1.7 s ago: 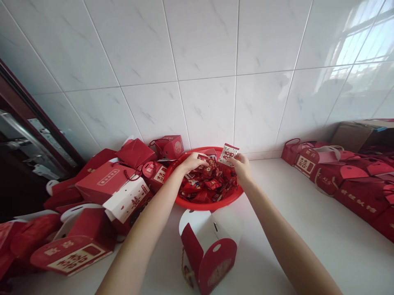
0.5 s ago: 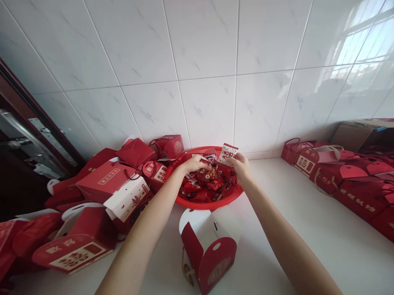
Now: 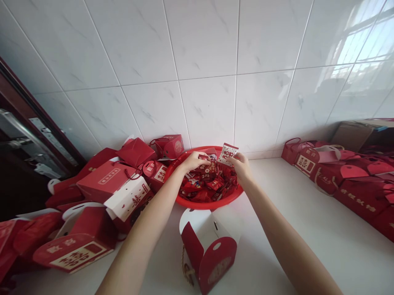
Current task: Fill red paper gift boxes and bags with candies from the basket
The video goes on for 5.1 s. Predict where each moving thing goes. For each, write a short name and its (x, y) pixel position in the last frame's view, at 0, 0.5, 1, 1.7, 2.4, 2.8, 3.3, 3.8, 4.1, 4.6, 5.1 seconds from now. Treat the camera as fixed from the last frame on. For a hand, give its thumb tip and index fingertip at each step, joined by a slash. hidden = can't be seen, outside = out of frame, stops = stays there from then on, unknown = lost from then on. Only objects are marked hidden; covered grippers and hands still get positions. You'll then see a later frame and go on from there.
bunch of white and red candy packets: (228, 155) (228, 155) (227, 156) (226, 157) (223, 161) (222, 162) (225, 158) stops
left hand: (212, 164)/(210, 161) (211, 163)/(210, 160) (214, 159)/(210, 161) (211, 181)/(213, 176) (213, 157)/(212, 153) (215, 163)/(213, 158) (198, 177)/(196, 173) (201, 189)/(199, 186) (202, 182)/(204, 181) (209, 166)/(208, 161) (204, 159)/(207, 157)
right hand: (227, 159)/(228, 154) (227, 158)/(227, 154) (226, 158)/(225, 155) (225, 158)/(225, 156) (220, 161)/(220, 158) (220, 161)/(219, 157) (223, 159)/(223, 156) stops

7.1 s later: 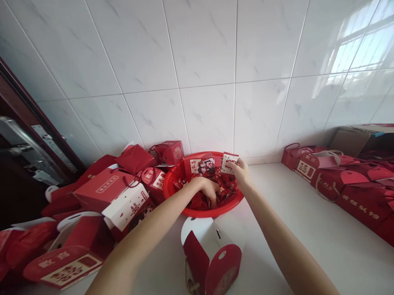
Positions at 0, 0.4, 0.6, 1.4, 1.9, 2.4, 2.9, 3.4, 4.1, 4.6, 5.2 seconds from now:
left hand: (212, 212)/(215, 207) (210, 213)/(214, 208) (212, 213)/(215, 209) (209, 216)/(214, 214) (212, 210)/(218, 207) (211, 163)/(208, 159) (214, 159)/(209, 155) (212, 157)/(210, 155) (218, 162)/(217, 160) (216, 158)/(215, 162) (217, 189)/(220, 187)
right hand: (227, 163)/(228, 160) (226, 163)/(227, 160) (226, 163)/(227, 159) (226, 163)/(227, 160) (226, 163)/(227, 160) (227, 163)/(229, 159) (222, 164)/(222, 161) (223, 162)/(223, 160) (219, 166)/(220, 161) (219, 167)/(221, 162) (226, 162)/(229, 159)

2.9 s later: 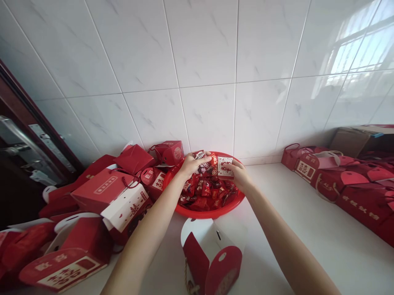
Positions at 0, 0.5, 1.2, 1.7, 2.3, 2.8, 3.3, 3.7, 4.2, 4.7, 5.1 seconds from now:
red paper gift box with rope handles: (211, 260) (211, 260) (211, 260) (211, 260) (211, 260) (211, 260) (211, 260) (210, 268) (208, 286) (214, 291) (215, 291)
bunch of white and red candy packets: (225, 166) (226, 165) (224, 166) (225, 167) (231, 163) (229, 164) (238, 180) (227, 229) (211, 252) (218, 267) (218, 280)
dark red and white wrapped candy: (201, 155) (203, 157) (208, 160) (208, 160) hidden hidden hidden hidden hidden hidden hidden
left hand: (214, 159)/(209, 155) (213, 157)/(210, 155) (219, 162)/(218, 160) (217, 159)/(216, 162) (217, 190)/(220, 187) (212, 160)/(214, 159) (208, 189)/(214, 180) (200, 239)/(203, 233) (180, 247)/(197, 225) (180, 260)/(194, 233) (186, 255)/(198, 236)
right hand: (222, 165)/(222, 161) (223, 163)/(224, 160) (219, 166)/(221, 161) (220, 168)/(221, 162) (226, 162)/(230, 159) (225, 163)/(225, 158) (233, 180)/(230, 169) (223, 237)/(219, 215) (208, 264)/(215, 251) (218, 261)/(207, 246) (231, 274)/(225, 286)

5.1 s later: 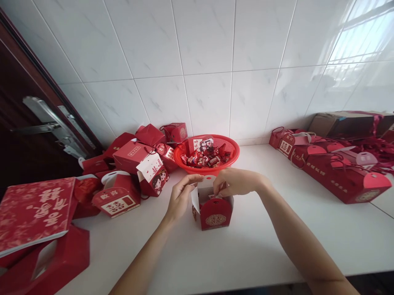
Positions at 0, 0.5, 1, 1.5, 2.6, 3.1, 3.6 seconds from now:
left hand: (195, 186)/(202, 179) (198, 182)/(204, 179) (211, 192)/(213, 189) (203, 192)/(207, 187) (207, 189)/(205, 177) (207, 189)/(206, 183) (205, 175)/(205, 170)
right hand: (222, 194)/(219, 199) (225, 189)/(218, 185) (216, 196)/(221, 195) (218, 199)/(215, 189) (225, 185)/(221, 184) (225, 189)/(224, 186) (236, 176)/(235, 169)

